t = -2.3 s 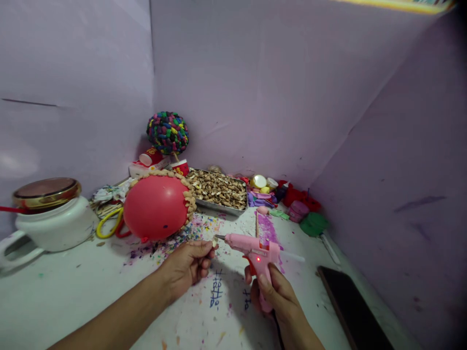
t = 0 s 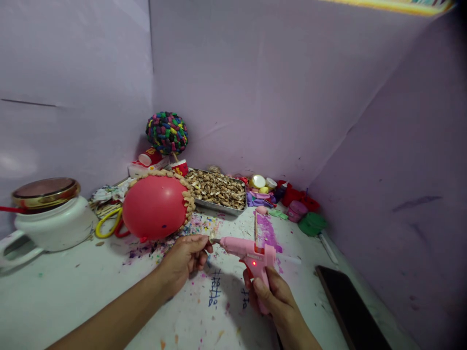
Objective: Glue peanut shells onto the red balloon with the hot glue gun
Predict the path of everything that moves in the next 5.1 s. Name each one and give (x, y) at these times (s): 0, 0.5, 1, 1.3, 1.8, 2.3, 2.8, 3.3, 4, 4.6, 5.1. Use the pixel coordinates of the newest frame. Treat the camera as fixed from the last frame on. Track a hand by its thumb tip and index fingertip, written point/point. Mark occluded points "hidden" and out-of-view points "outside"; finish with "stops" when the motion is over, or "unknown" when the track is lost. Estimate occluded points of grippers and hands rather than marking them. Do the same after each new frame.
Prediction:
pink hot glue gun: (254, 257) (254, 259) (256, 257) (256, 256) (257, 255) (258, 255) (257, 256) (257, 256) (257, 255) (289, 236) (279, 237)
right hand: (254, 276)/(247, 285) (255, 277)/(247, 286) (257, 276)/(248, 287) (258, 274)/(248, 281) (258, 273)/(249, 277) (259, 273)/(248, 274) (257, 274)/(246, 266) (259, 274)/(245, 267) (257, 274)/(249, 277) (276, 255)/(271, 255) unknown

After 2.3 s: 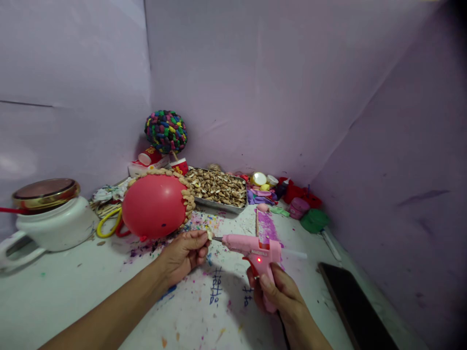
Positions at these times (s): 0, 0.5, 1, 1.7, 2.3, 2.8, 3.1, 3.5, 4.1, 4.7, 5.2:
pink hot glue gun: (259, 253) (258, 254) (258, 254) (258, 253) (290, 233) (280, 234) (275, 234) stops
red balloon partly covered with peanut shells: (157, 204) (157, 204) (157, 204) (157, 204) (157, 204) (157, 204) (157, 204) (152, 210) (186, 233) stops
peanut shell half: (209, 234) (210, 234) (210, 234) (210, 234) (206, 231) (209, 237) (114, 166) (115, 171) (151, 231) hidden hidden
left hand: (211, 237)/(207, 241) (213, 237)/(206, 241) (212, 236)/(206, 241) (212, 236)/(208, 239) (209, 233)/(206, 237) (208, 236)/(209, 243) (116, 172)/(127, 182) (124, 170)/(122, 174) (154, 237)/(155, 230) (166, 250)/(176, 252) (166, 248)/(174, 252)
right hand: (260, 271)/(248, 272) (258, 272)/(247, 264) (259, 272)/(246, 265) (258, 272)/(250, 275) (277, 253)/(272, 253) unknown

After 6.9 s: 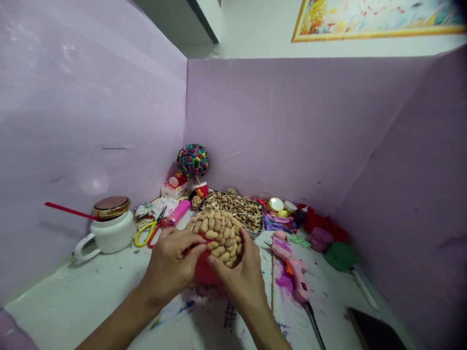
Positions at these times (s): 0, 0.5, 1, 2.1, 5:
red balloon partly covered with peanut shells: (213, 247) (214, 245) (216, 246) (181, 222) (194, 224)
left hand: (204, 242)/(208, 246) (205, 244)/(209, 251) (211, 242)/(210, 250) (208, 285)/(209, 297) (244, 255)/(250, 253)
right hand: (215, 255)/(241, 228) (214, 255)/(240, 227) (216, 252)/(242, 228) (201, 223)/(212, 210) (253, 248)/(252, 250)

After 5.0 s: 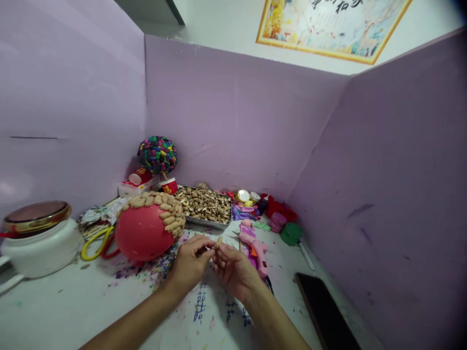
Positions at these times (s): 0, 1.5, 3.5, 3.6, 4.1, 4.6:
peanut shell half: (218, 243) (224, 234) (233, 231) (229, 234) (224, 230) (213, 226)
left hand: (213, 249)/(218, 246) (221, 236)/(224, 242) (196, 200)/(203, 200) (211, 217)/(215, 213) (224, 232)/(225, 238) (210, 229)/(213, 231)
right hand: (221, 242)/(220, 243) (225, 232)/(227, 232) (236, 227)/(233, 231) (231, 229)/(230, 234) (225, 232)/(225, 230) (219, 242)/(219, 235)

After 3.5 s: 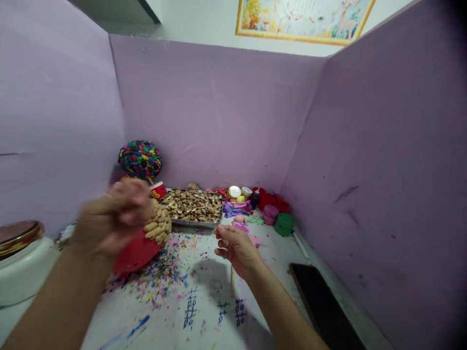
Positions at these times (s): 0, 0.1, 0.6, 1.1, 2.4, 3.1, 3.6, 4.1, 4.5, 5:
pink hot glue gun: (252, 240) (252, 240) (252, 240) (252, 240) (255, 236) (225, 246) (231, 254) (226, 262) stops
peanut shell half: (216, 230) (211, 234) (206, 231) (196, 227) (226, 266) (201, 274) (186, 255) stops
left hand: (171, 204)/(179, 203) (189, 219)/(194, 215) (207, 233)/(208, 239) (193, 231)/(196, 233) (224, 271)/(226, 276) (197, 279)/(197, 283) (185, 261)/(186, 263) stops
right hand: (217, 226)/(217, 231) (213, 229)/(213, 234) (206, 233)/(208, 231) (204, 243)/(205, 236) (241, 254)/(244, 254) (204, 269)/(213, 272) (232, 264)/(218, 274) (225, 274)/(217, 286) (224, 275)/(216, 284) (223, 275)/(216, 288)

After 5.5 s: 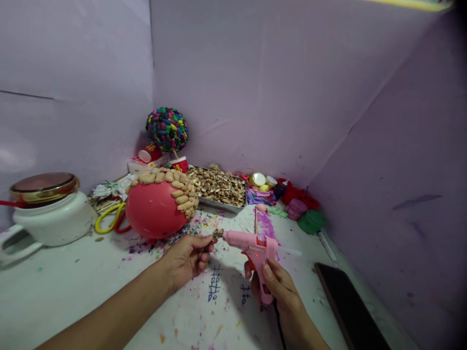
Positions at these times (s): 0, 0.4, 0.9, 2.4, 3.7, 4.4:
left hand: (212, 239)/(210, 241) (212, 240)/(211, 242) (213, 241)/(211, 242) (213, 235)/(213, 241) (212, 234)/(210, 232) (213, 234)/(211, 233)
right hand: (262, 262)/(248, 273) (262, 261)/(249, 275) (263, 261)/(251, 272) (261, 265)/(250, 278) (265, 266)/(253, 284) (264, 265)/(255, 282)

